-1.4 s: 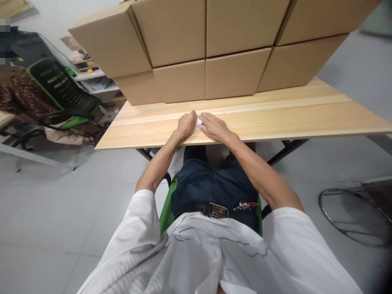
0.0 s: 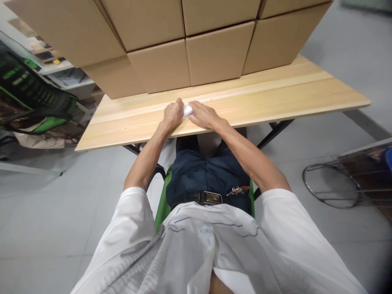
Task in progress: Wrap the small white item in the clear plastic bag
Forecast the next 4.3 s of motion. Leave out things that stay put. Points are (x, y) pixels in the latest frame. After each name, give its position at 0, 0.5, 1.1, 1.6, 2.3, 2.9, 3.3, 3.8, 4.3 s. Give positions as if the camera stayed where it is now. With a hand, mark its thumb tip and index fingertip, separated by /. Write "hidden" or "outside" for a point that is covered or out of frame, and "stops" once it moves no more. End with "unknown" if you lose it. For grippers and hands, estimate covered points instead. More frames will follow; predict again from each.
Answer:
small white item in clear plastic bag: (187, 110) (188, 110) (185, 112) (194, 107) (190, 110) (190, 113) (191, 113) (191, 108) (185, 110)
left hand: (185, 101)/(181, 106) (180, 104)/(180, 107) (186, 89)/(186, 79) (193, 112)/(195, 102) (188, 114)/(191, 103) (190, 115)/(192, 112) (192, 116)/(192, 113) (192, 111)/(191, 109) (185, 104)/(179, 87)
right hand: (190, 117)/(187, 107) (191, 117)/(191, 103) (208, 87)/(198, 93) (198, 94)/(195, 103) (190, 114)/(186, 105) (191, 116)/(190, 113) (192, 115)/(192, 113) (197, 108)/(198, 112) (198, 106)/(198, 112)

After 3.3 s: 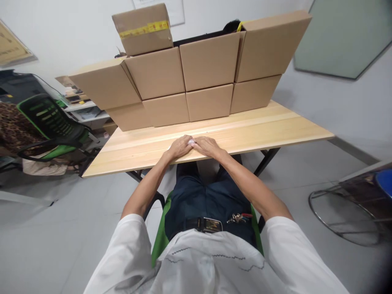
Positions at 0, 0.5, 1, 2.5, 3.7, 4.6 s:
left hand: (192, 145)/(192, 142) (192, 141)/(192, 139) (186, 136)/(182, 122) (195, 139)/(196, 136) (196, 144)/(198, 139) (183, 153)/(179, 138)
right hand: (192, 144)/(192, 143) (196, 139)/(198, 142) (197, 137)/(197, 142) (199, 136)/(198, 139) (199, 136)/(199, 142) (192, 139)/(190, 135)

